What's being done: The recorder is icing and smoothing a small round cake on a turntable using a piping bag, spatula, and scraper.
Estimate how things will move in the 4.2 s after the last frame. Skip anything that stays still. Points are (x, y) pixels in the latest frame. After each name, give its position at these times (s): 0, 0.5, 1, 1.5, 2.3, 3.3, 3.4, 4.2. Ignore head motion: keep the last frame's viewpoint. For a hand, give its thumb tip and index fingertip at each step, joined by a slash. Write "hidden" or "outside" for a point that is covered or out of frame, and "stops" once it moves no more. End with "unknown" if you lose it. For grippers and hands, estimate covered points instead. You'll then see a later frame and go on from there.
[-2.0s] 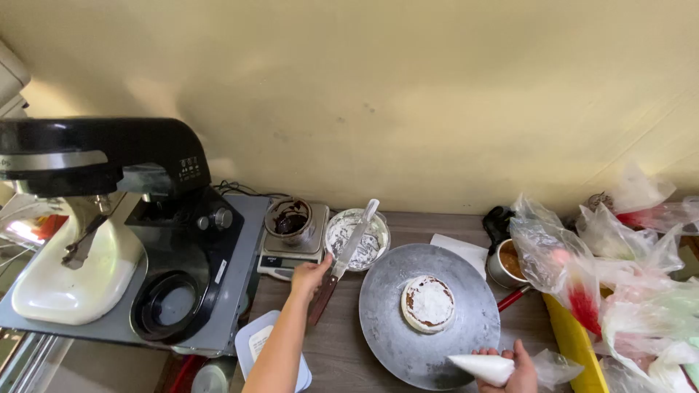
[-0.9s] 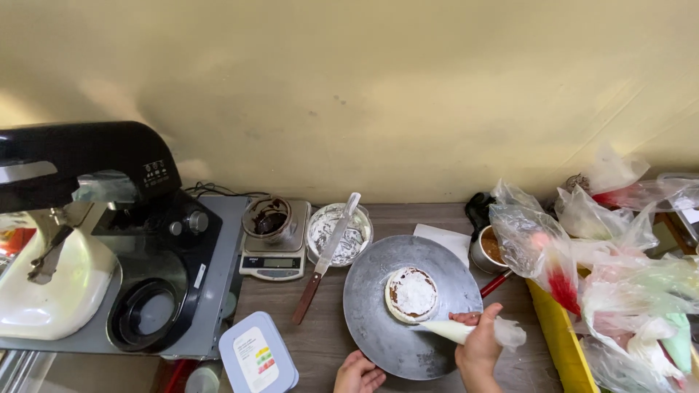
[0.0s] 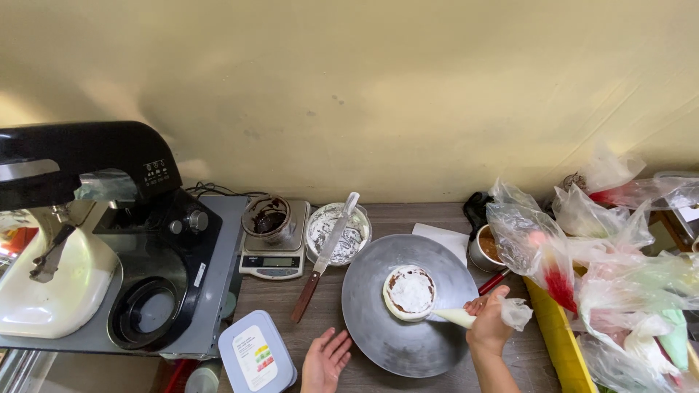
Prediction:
piping bag of white cream: (481, 318) (484, 312) (486, 310) (480, 299) (472, 289) (461, 276) (461, 276) (438, 335)
left hand: (324, 334)/(334, 329) (340, 330)/(361, 345) (318, 323)/(342, 326) (333, 328)/(349, 340) (342, 328)/(362, 348) (333, 328)/(347, 330) (347, 332)/(368, 344) (431, 366)/(440, 332)
right hand: (507, 287)/(484, 306) (505, 281)/(485, 297) (498, 277)/(484, 299) (485, 266)/(474, 289) (466, 262)/(463, 275) (449, 254)/(450, 261) (447, 255)/(448, 263) (419, 332)/(380, 311)

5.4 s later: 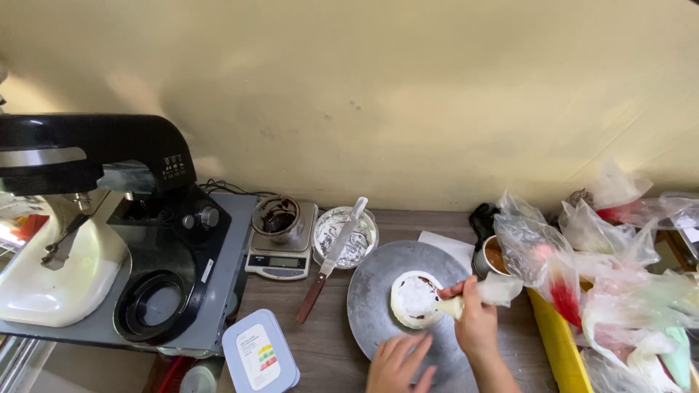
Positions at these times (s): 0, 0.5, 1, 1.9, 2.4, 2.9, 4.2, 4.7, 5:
piping bag of white cream: (472, 299) (442, 283) (449, 282) (460, 272) (458, 261) (432, 252) (465, 322) (479, 327) (466, 325)
left hand: (430, 370)/(427, 339) (392, 381)/(396, 372) (357, 344)/(360, 337) (347, 332)/(355, 339) (353, 338)/(363, 343) (352, 337)/(361, 341) (512, 309)/(527, 336) (561, 346)/(546, 363) (557, 364)/(533, 371)
right hand: (474, 280)/(460, 290) (437, 261)/(429, 283) (440, 264)/(437, 287) (450, 258)/(450, 279) (449, 246)/(448, 267) (424, 240)/(422, 260) (431, 281)/(441, 251) (432, 275)/(419, 259) (417, 275)/(413, 279)

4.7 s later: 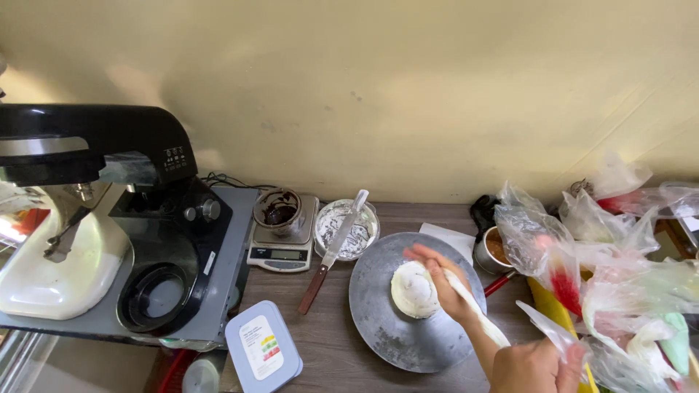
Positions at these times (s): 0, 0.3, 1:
left hand: (556, 328)/(542, 345) (552, 346)/(529, 354) (546, 336)/(524, 344)
right hand: (430, 262)/(417, 247) (415, 263)/(410, 268) (440, 252)/(436, 288)

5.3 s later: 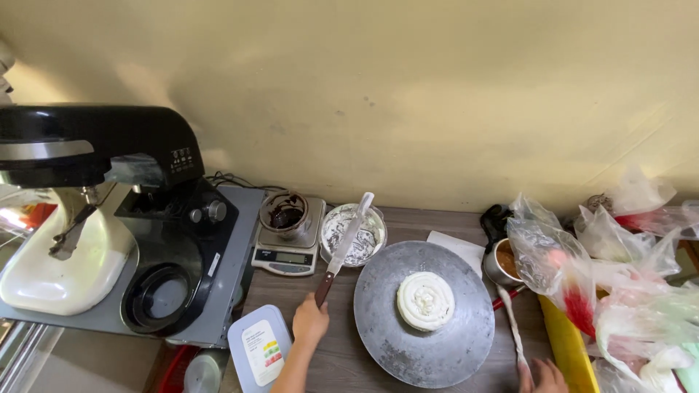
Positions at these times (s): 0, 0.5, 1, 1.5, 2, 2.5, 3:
wooden-handled icing spatula: (340, 255) (417, 282) (457, 281) (424, 265) (393, 326) (375, 362) (383, 334)
clear bowl of white cream: (354, 234) (354, 234) (346, 239) (292, 291) (271, 285) (284, 274) (264, 277)
left hand: (326, 303)/(310, 295) (372, 353)/(377, 341) (329, 255)/(329, 259) (285, 301)/(277, 308) (277, 312)/(277, 319) (298, 320)/(298, 326) (292, 323)/(291, 308)

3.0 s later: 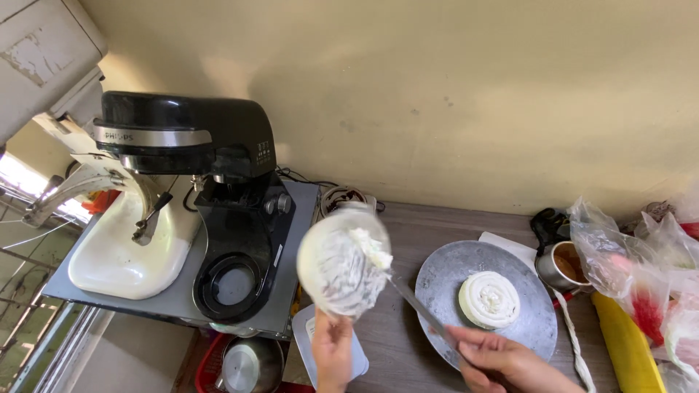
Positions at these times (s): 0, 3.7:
wooden-handled icing spatula: (439, 326) (441, 352)
clear bowl of white cream: (345, 262) (359, 296)
left hand: (347, 311)/(346, 296) (306, 310)/(323, 307)
right hand: (466, 350)/(438, 337) (480, 392)/(467, 368)

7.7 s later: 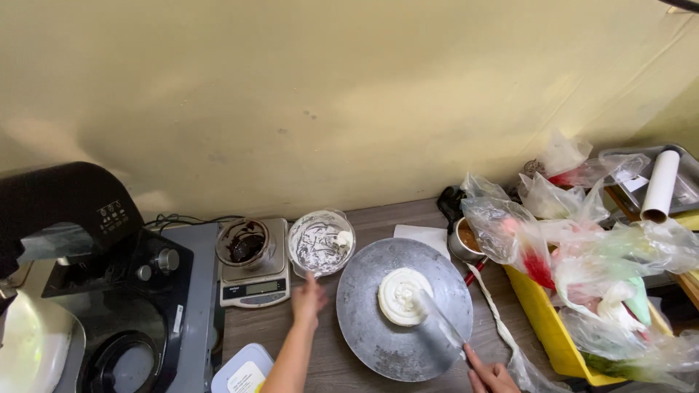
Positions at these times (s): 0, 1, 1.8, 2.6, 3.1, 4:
wooden-handled icing spatula: (452, 333) (437, 329) (445, 329) (437, 331) (459, 323) (443, 329)
left hand: (311, 273)/(318, 287) (361, 349)/(360, 351) (361, 343)/(359, 349) (353, 337)/(350, 343) (360, 353)/(356, 359) (358, 341)/(354, 341)
right hand: (472, 373)/(473, 348) (458, 358)/(455, 337) (459, 357)/(454, 334) (458, 359)/(453, 338) (464, 350)/(457, 327) (456, 357)/(452, 337)

